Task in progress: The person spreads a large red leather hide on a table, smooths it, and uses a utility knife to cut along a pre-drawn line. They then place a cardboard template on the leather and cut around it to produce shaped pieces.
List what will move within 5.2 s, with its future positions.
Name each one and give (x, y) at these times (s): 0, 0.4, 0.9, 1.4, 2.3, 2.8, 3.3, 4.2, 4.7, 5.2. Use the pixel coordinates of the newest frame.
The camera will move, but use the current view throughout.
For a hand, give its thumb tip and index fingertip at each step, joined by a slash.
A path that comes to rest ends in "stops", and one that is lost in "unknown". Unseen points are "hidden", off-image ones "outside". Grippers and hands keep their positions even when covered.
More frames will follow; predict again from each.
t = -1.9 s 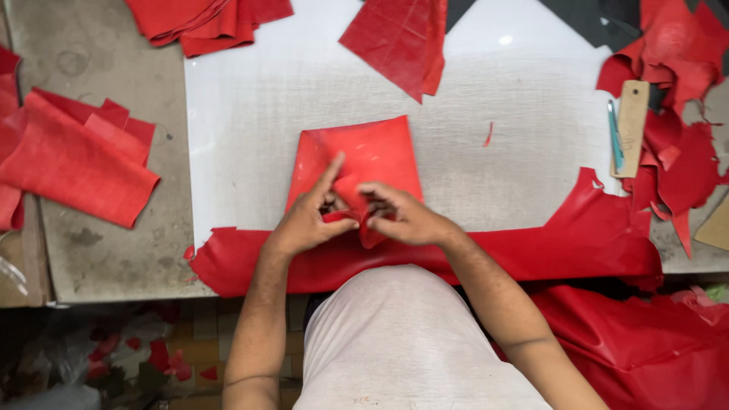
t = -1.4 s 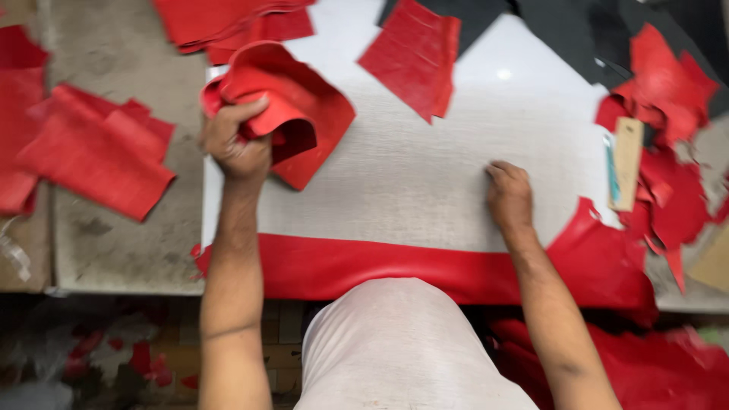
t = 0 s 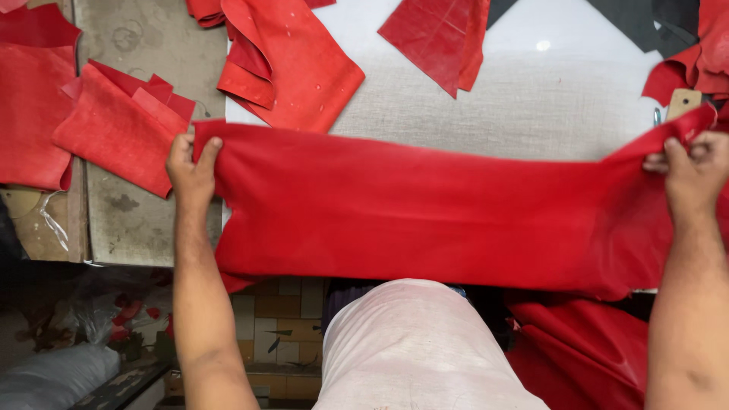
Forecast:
large red leather hide: (456, 219) (458, 205) (436, 210) (443, 207) (448, 205) (455, 211) (446, 211) (429, 248) stops
long orange-red leather panel: (290, 66) (290, 66) (290, 66) (290, 66) (290, 66) (290, 66) (290, 66) (223, 66) (436, 221) (446, 218)
teal utility knife: (657, 116) hidden hidden hidden hidden hidden (656, 147) (635, 204) (509, 219) (531, 209)
left hand: (216, 141)/(206, 144) (231, 124)/(204, 107) (249, 214)/(239, 221) (255, 222)/(245, 209) (520, 224)/(504, 180) (528, 227)/(519, 184) (531, 247)/(543, 214) outside/(200, 15) (378, 224)/(370, 191) (370, 208)/(365, 190)
right hand: (672, 149)/(688, 146) (564, 195)/(602, 166) (572, 225)/(603, 202) (692, 229)/(716, 225) (666, 218)/(683, 202) (717, 215)/(726, 215) (650, 167)/(663, 154) (611, 206)/(609, 183) (471, 219)/(493, 196) (490, 215)/(504, 192)

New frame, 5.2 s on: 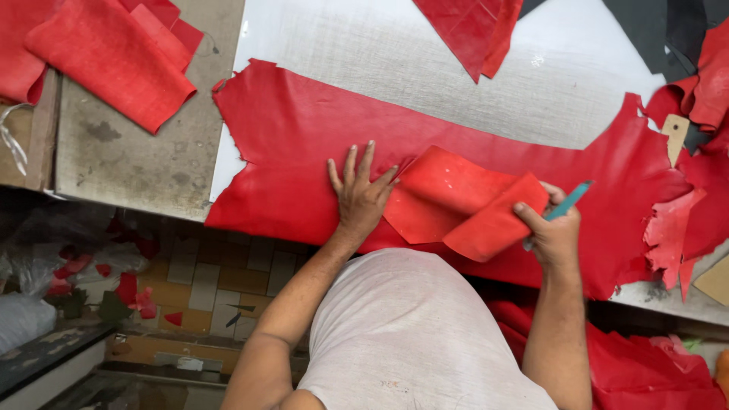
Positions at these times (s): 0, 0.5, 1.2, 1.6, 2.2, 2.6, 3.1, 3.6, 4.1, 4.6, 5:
long orange-red leather panel: (467, 205) (474, 151) (435, 171) (407, 166) (407, 166) (426, 169) (437, 173) (421, 184) (416, 181) (407, 165) (407, 165)
teal utility knife: (564, 206) (580, 214) (599, 224) (591, 203) (609, 193) (617, 197) (620, 197) (613, 199) (612, 202) outside outside
long tan cardboard template: (715, 281) (715, 281) (715, 281) (715, 281) (715, 281) (715, 281) (715, 281) (715, 281) (715, 281) outside outside
left hand: (400, 183)/(399, 164) (358, 129)/(366, 121) (348, 176)/(327, 143) (335, 172)/(315, 140) (333, 178)/(311, 145) (337, 177)/(314, 142) (339, 164)/(311, 132) (343, 155)/(332, 103) (333, 157)/(319, 114) (318, 158)/(299, 116) (332, 135)/(318, 80)
right hand: (522, 206)/(537, 187) (585, 163)/(610, 139) (566, 215)/(582, 214) (568, 199)/(598, 193) (580, 185)/(608, 183) (582, 188)/(611, 181) (590, 200)/(622, 191) (581, 195)/(610, 188) (581, 196)/(611, 188) (728, 254)/outside (726, 266)/outside

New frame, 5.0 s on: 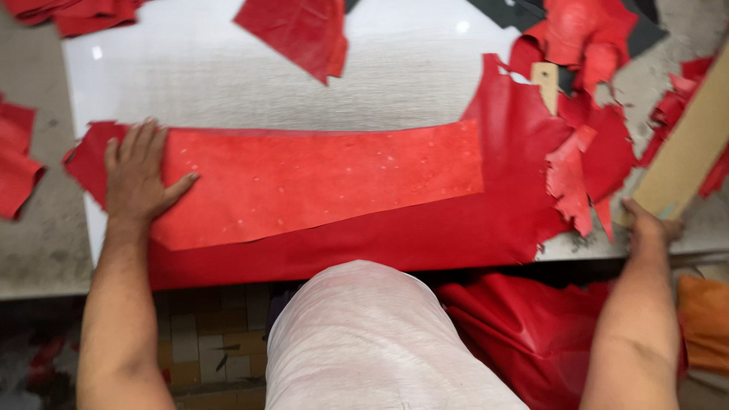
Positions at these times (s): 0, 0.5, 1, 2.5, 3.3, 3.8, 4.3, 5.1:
long orange-red leather panel: (313, 180) (313, 180) (313, 180) (313, 180) (289, 179) (272, 182) (201, 214) (201, 214)
teal utility knife: (665, 212) (603, 218) (494, 230) (475, 183) (479, 167) (459, 142) (141, 201) (119, 203)
long tan cardboard template: (695, 137) (628, 199) (437, 200) (309, 190) (302, 189) (285, 189) stops
left hand: (195, 182)/(159, 134) (189, 204)/(181, 191) (362, 237)/(372, 209) (197, 221)/(170, 204) (193, 222)/(163, 204) (171, 228)/(137, 217) (187, 224)/(148, 220) (186, 221)/(152, 215)
right hand: (618, 192)/(673, 211) (619, 209)/(636, 217) (486, 222)/(466, 195) (454, 184)/(455, 176) (459, 161)/(473, 147) (455, 147)/(459, 135) (154, 201)/(131, 197) (134, 188)/(111, 212)

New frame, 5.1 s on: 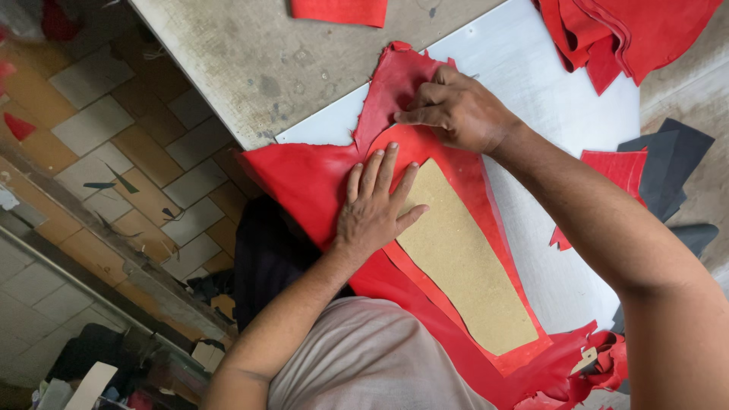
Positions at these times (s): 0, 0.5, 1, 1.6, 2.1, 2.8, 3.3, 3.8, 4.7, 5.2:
teal utility knife: (408, 116) (438, 114) (477, 124) (488, 131) (479, 186) (344, 145) (326, 167) (325, 211) (332, 129) (328, 147)
left hand: (425, 207)/(411, 162) (426, 206)/(413, 163) (429, 206)/(418, 165) (426, 205)/(413, 165) (342, 116)/(362, 83) (314, 132)/(355, 107) (310, 129)/(351, 101) (312, 127)/(353, 98) (301, 116)/(291, 83) (300, 126)/(311, 85)
right hand: (431, 125)/(397, 115) (465, 131)/(439, 109) (493, 131)/(477, 120) (502, 142)/(489, 126) (475, 195)/(481, 169) (336, 155)/(346, 133) (321, 174)/(325, 155) (320, 216)/(324, 195) (341, 144)/(330, 120) (340, 169)/(325, 139)

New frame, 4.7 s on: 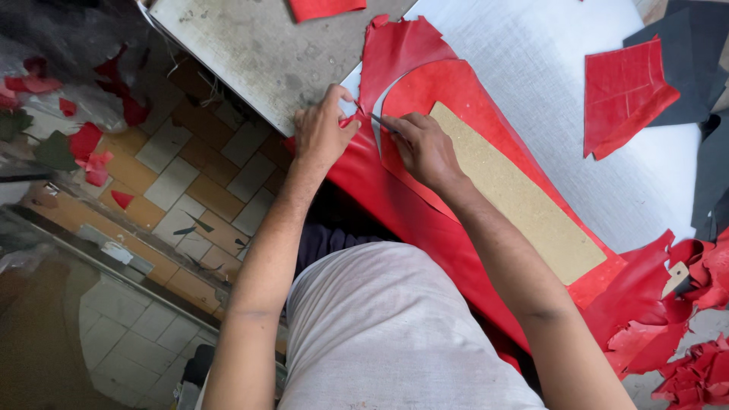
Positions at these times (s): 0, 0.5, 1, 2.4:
teal utility knife: (387, 125) (386, 143) (459, 167) (544, 316)
left hand: (357, 124)/(345, 98) (357, 133)/(363, 95) (377, 120)/(358, 103) (399, 230)/(410, 226)
right hand: (397, 137)/(385, 118) (398, 161)/(382, 136) (458, 185)/(463, 163) (538, 328)/(543, 310)

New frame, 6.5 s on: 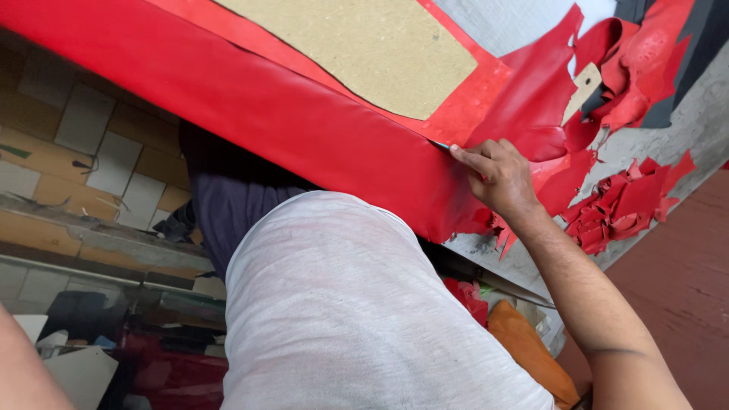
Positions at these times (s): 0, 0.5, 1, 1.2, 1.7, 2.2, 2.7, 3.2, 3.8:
teal utility knife: (447, 148) (485, 171) (560, 174) (551, 130) (528, 122) (540, 135) (519, 158) (471, 215) (465, 228)
right hand: (471, 164)/(452, 149) (505, 186)/(491, 172) (546, 178)/(558, 156) (549, 139)/(555, 122) (537, 134)/(534, 121) (549, 151)/(544, 135) (514, 164)/(525, 147) (466, 217)/(480, 202) (464, 233)/(475, 218)

